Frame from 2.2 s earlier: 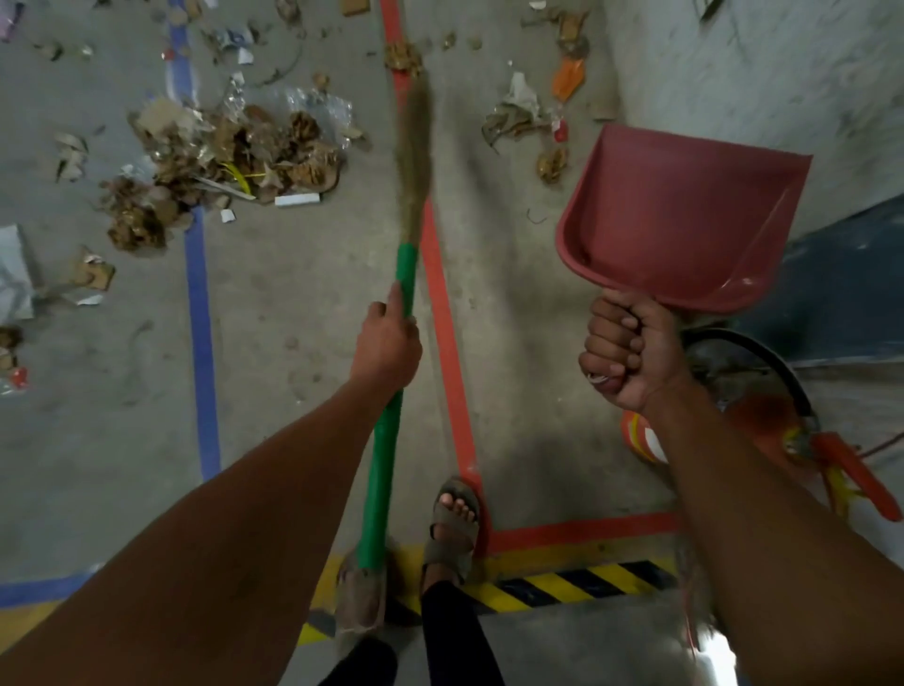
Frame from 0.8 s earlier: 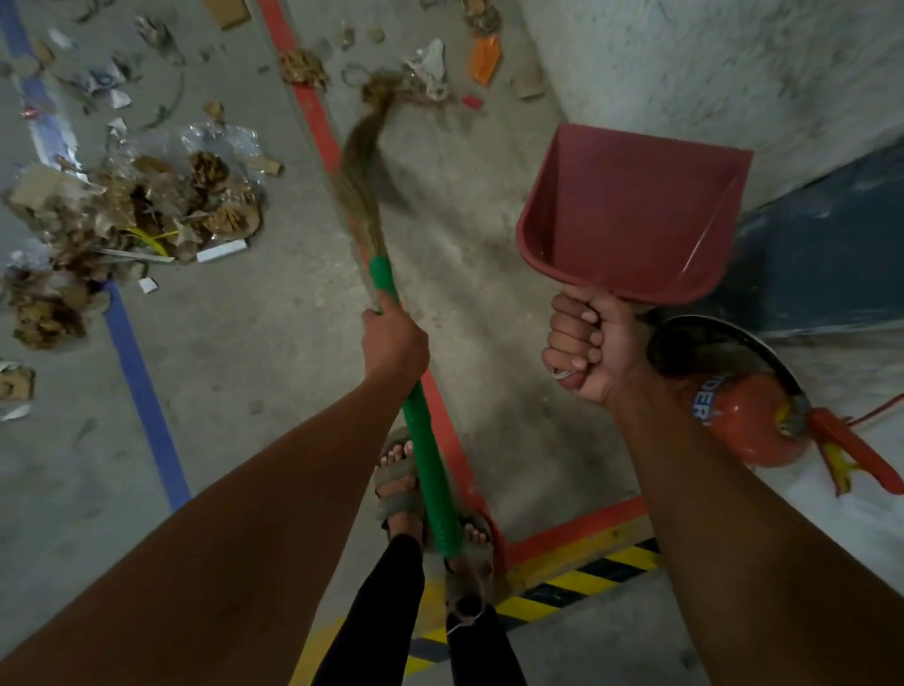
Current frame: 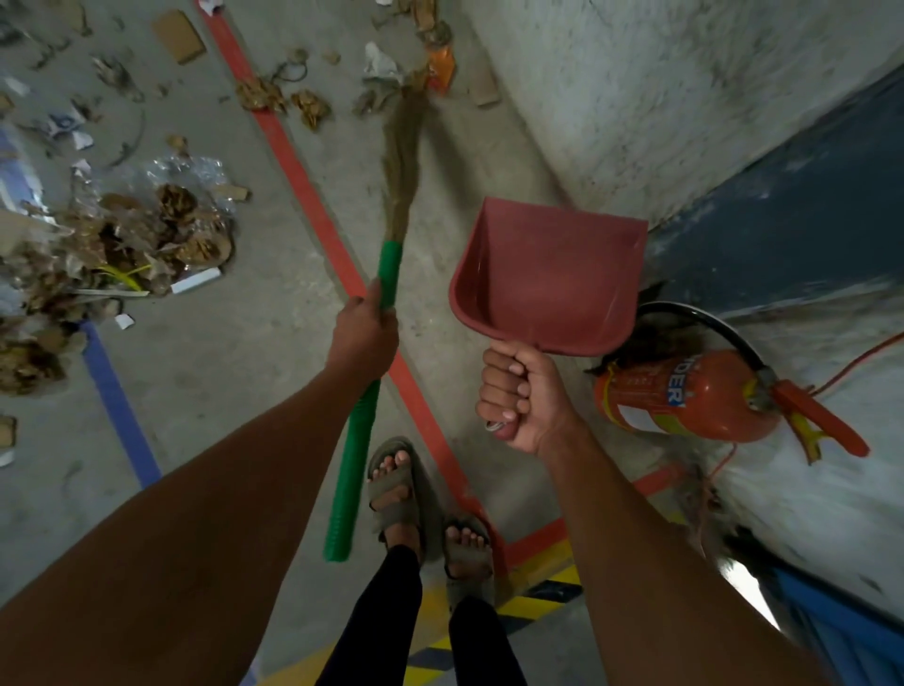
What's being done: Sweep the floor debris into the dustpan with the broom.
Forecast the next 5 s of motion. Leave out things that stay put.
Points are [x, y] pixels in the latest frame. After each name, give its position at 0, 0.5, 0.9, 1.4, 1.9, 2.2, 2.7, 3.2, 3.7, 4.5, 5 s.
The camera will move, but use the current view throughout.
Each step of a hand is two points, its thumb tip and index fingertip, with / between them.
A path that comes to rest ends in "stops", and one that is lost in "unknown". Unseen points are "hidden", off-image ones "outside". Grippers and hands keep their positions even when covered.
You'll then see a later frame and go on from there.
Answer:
grass broom with green handle: [387, 276] [412, 293] [436, 328] [326, 253] [407, 207] [336, 217] [363, 206] [308, 229] [186, 303] [103, 472] outside
red plastic dustpan: [551, 280] [536, 319] [536, 301] [495, 242] [510, 196] [485, 180] [462, 176] [430, 169] [376, 189] [242, 333] [4, 496]
orange wrapper: [441, 68] [441, 68] [441, 68] [441, 68] [441, 68] [350, 44] [343, 48] stops
pile of cardboard and plastic scraps: [113, 255] [113, 255] [113, 255] [113, 255] [113, 255] [113, 255] [113, 255] [113, 255] [83, 263] [54, 270] [101, 241]
left hand: [385, 308]/[379, 278] [409, 317]/[405, 299] [433, 332]/[448, 311] [338, 277]/[319, 256] [404, 218]/[401, 213] [343, 230]/[341, 229] [366, 234]/[366, 228] [313, 261]/[308, 244] [214, 328]/[199, 321] [131, 499]/[112, 490] outside
right hand: [488, 350]/[516, 371] [483, 383]/[510, 401] [485, 369]/[513, 387] [451, 314]/[479, 329] [465, 273]/[490, 285] [442, 261]/[469, 272] [426, 257]/[453, 267] [401, 256]/[428, 265] [359, 281]/[389, 288] [270, 433]/[304, 435] [100, 570]/[124, 565]

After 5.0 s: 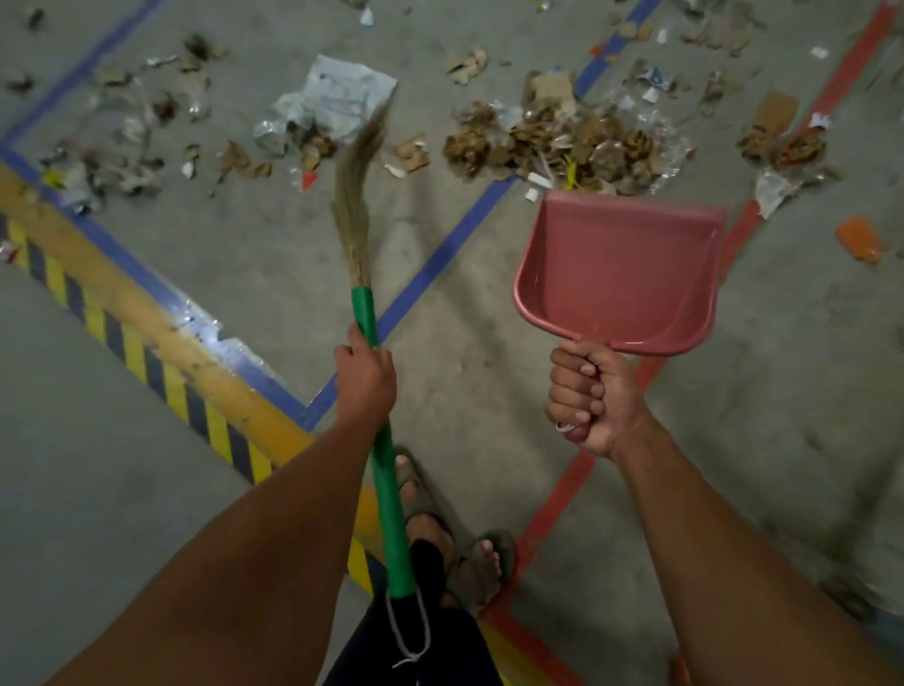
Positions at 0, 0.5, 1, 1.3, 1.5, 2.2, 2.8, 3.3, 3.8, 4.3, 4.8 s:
grass broom with green handle: [366, 318] [416, 293] [243, 297] [263, 286] [302, 248] [114, 323] [209, 216] [7, 297] [36, 241] outside outside
red plastic dustpan: [621, 276] [496, 234] [370, 166] [332, 179] [321, 173] [182, 140] [181, 97] [29, 98] outside outside outside
white plastic bag: [343, 99] [343, 99] [343, 99] [343, 99] [343, 99] [343, 99] [381, 54] [405, 61] stops
left hand: [374, 350]/[347, 327] [416, 315]/[413, 307] [260, 313]/[238, 310] [271, 300]/[269, 307] [297, 271]/[300, 258] [144, 321]/[133, 337] [212, 240]/[199, 218] [31, 299]/[26, 315] [38, 278]/[25, 257] outside outside
right hand: [560, 350]/[591, 372] [463, 311]/[488, 321] [356, 250]/[377, 255] [324, 257]/[350, 260] [313, 250]/[344, 253] [201, 220]/[221, 212] [201, 173]/[217, 162] [65, 178]/[80, 164] [6, 195]/[16, 181] outside outside

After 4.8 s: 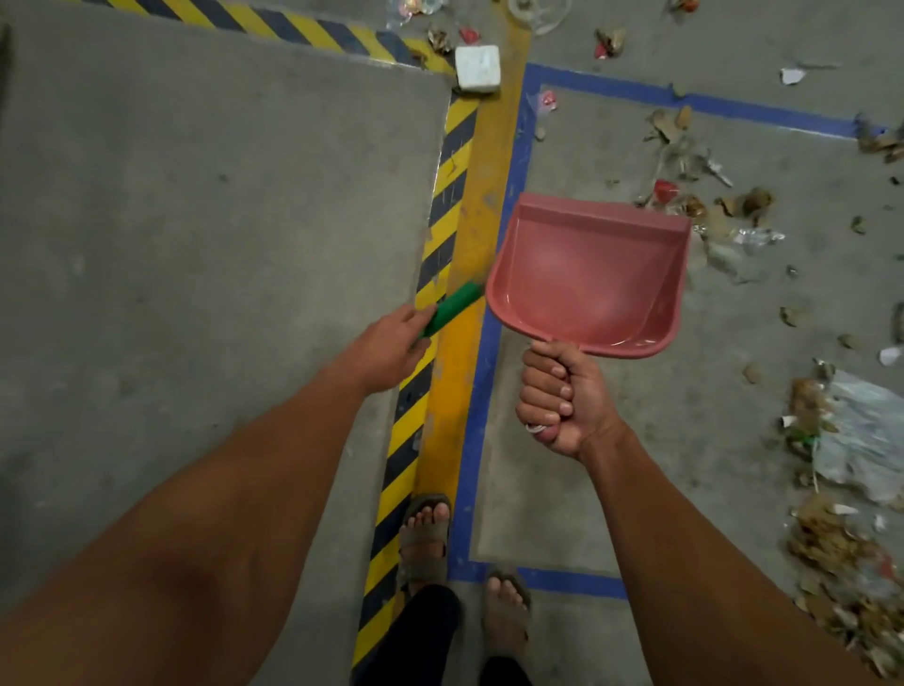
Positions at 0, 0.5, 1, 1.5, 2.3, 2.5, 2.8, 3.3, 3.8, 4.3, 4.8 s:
grass broom with green handle: [452, 306] [420, 267] [593, 303] [456, 127] [499, 159] [520, 221] [594, 256] [647, 304] [756, 371] [721, 346] [727, 347]
red plastic dustpan: [589, 277] [661, 258] [747, 241] [702, 133] [735, 197] [747, 235] [800, 271] [887, 375] outside outside outside
white plastic bag: [863, 436] [863, 436] [863, 436] [863, 436] [863, 436] [863, 436] [863, 436] [863, 436] outside outside outside
white square box: [477, 68] [477, 68] [477, 68] [477, 68] [477, 68] [477, 68] [477, 68] [477, 68] [477, 68] [896, 277] outside
left hand: [426, 341]/[430, 305] [422, 287]/[406, 285] [567, 318]/[578, 291] [453, 159]/[438, 136] [483, 190]/[479, 165] [504, 244]/[498, 230] [568, 274]/[574, 246] [633, 322]/[627, 304] [716, 383]/[739, 356] [702, 358]/[699, 341] [694, 367]/[707, 336]
right hand: [527, 351]/[558, 376] [591, 325]/[622, 348] [667, 302]/[699, 325] [621, 201]/[648, 221] [644, 241]/[664, 264] [659, 273]/[678, 301] [700, 307]/[722, 334] [774, 385]/[794, 419] [839, 474]/[857, 513] [827, 491]/[843, 529] [845, 490]/[860, 530]

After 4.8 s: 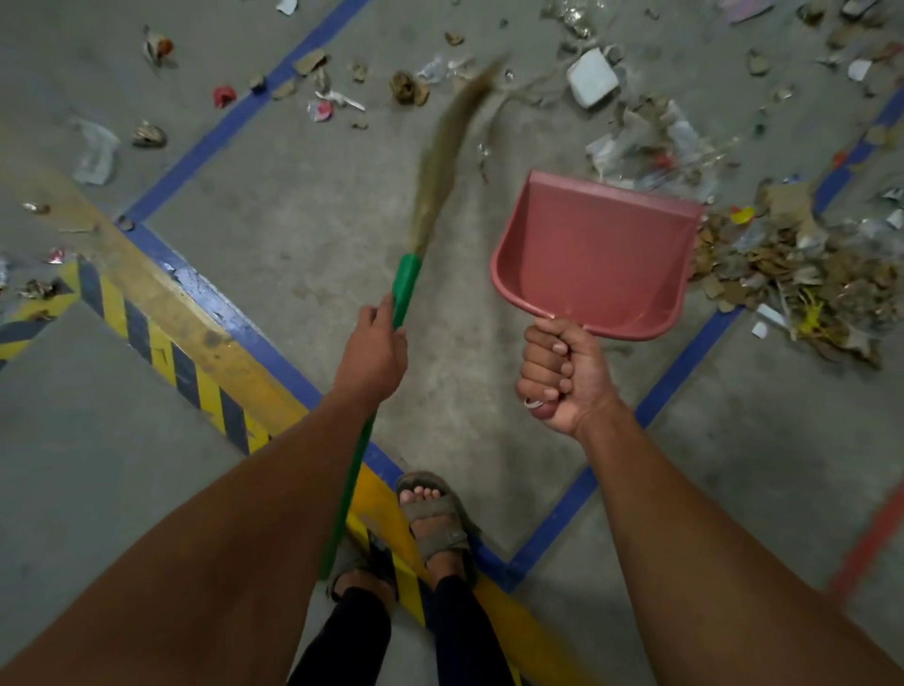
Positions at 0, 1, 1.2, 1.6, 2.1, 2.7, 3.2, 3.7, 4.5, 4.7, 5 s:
grass broom with green handle: [404, 289] [397, 308] [431, 316] [294, 298] [208, 359] [25, 431] outside outside outside outside [11, 282]
red plastic dustpan: [599, 257] [584, 259] [552, 260] [426, 222] [189, 260] outside outside outside outside outside outside
left hand: [400, 329]/[385, 296] [400, 344]/[382, 314] [425, 344]/[421, 321] [303, 339]/[279, 305] [211, 400]/[196, 367] [49, 445]/[41, 445] [14, 437]/outside outside outside [4, 318]/[0, 306] [12, 324]/[3, 288]
right hand: [532, 327]/[561, 350] [523, 332]/[554, 354] [498, 335]/[526, 356] [395, 315]/[423, 329] [204, 354]/[224, 358] [43, 380]/[56, 381] outside outside outside outside outside

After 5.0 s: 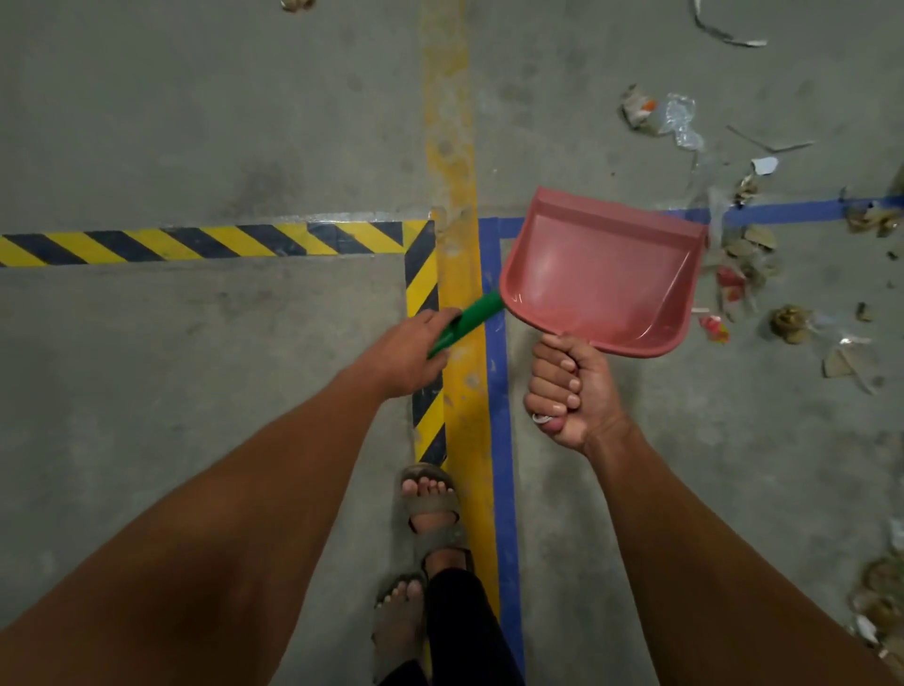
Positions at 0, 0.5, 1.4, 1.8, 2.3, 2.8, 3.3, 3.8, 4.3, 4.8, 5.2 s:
grass broom with green handle: [470, 318] [407, 307] [184, 109] [269, 168] [230, 204] [286, 196] [372, 228] [486, 53] [569, 158] outside [651, 92]
red plastic dustpan: [605, 274] [590, 286] [325, 102] [345, 96] [379, 121] [424, 129] [536, 138] [719, 82] [755, 138] [843, 60] [857, 58]
curved white strip: [712, 31] [712, 31] [712, 31] [712, 31] [712, 31] [712, 31] [712, 31] [712, 31] [712, 31] [712, 31] [793, 96]
twisted brown paper scrap: [297, 4] [297, 4] [297, 4] outside [639, 22] [639, 22] [639, 22] [639, 22] [830, 61] outside outside
left hand: [444, 355]/[456, 313] [398, 341]/[392, 307] [181, 144]/[176, 125] [227, 207]/[243, 165] [228, 239]/[219, 221] [266, 241]/[266, 200] [356, 251]/[364, 220] [469, 96]/[461, 52] [535, 174]/[552, 146] [579, 22]/outside [617, 97]/[637, 81]
right hand: [537, 343]/[567, 367] [520, 355]/[547, 381] [287, 195]/[312, 210] [300, 185]/[324, 204] [327, 207]/[352, 226] [364, 211]/[383, 233] [460, 211]/[482, 232] [622, 155]/[646, 182] [664, 192]/[686, 217] [731, 121]/[758, 146] [750, 106]/[772, 127]

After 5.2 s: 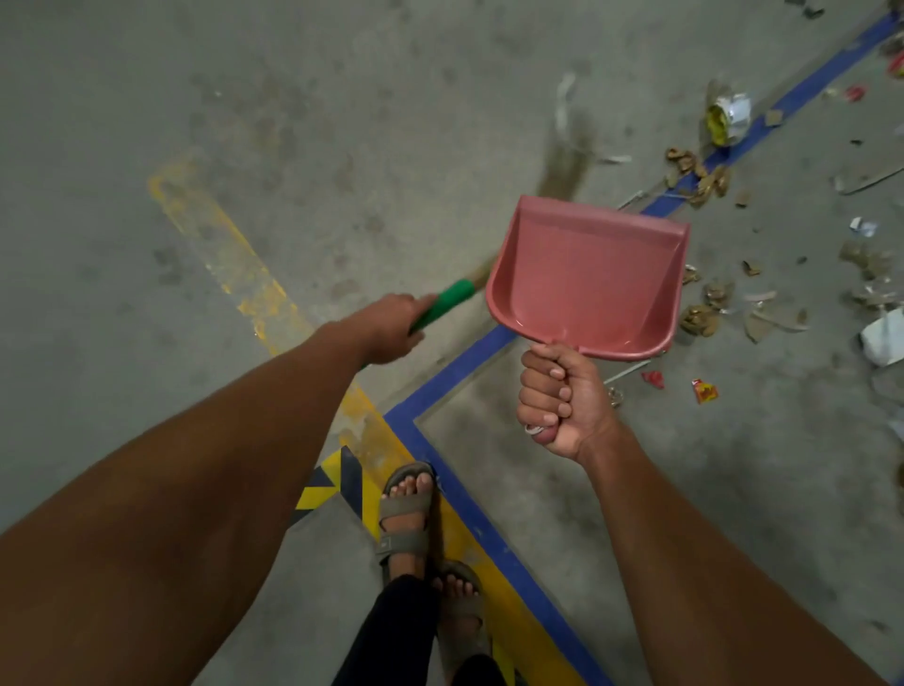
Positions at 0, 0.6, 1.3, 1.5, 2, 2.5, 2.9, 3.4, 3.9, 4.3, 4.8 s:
grass broom with green handle: [446, 301] [302, 222] [400, 248] [326, 250] [585, 346] [558, 406] [762, 438] [652, 447] [850, 468] [653, 463] [881, 527]
red plastic dustpan: [589, 280] [567, 221] [590, 222] [619, 224] [799, 309] outside outside outside outside outside outside
curved white strip: [572, 139] [701, 162] stops
left hand: [421, 331]/[428, 294] [315, 256]/[294, 245] [385, 295]/[377, 254] [346, 285]/[318, 273] [566, 392]/[559, 343] [568, 440]/[546, 419] [752, 478]/[740, 426] [660, 486]/[631, 451] [819, 506]/[820, 450] [670, 518]/[633, 473] [854, 563]/[853, 510]
right hand: [529, 353]/[559, 375] [506, 300]/[537, 321] [525, 302]/[556, 323] [550, 301]/[580, 324] [707, 377]/[744, 405] [884, 469]/outside outside outside outside outside outside

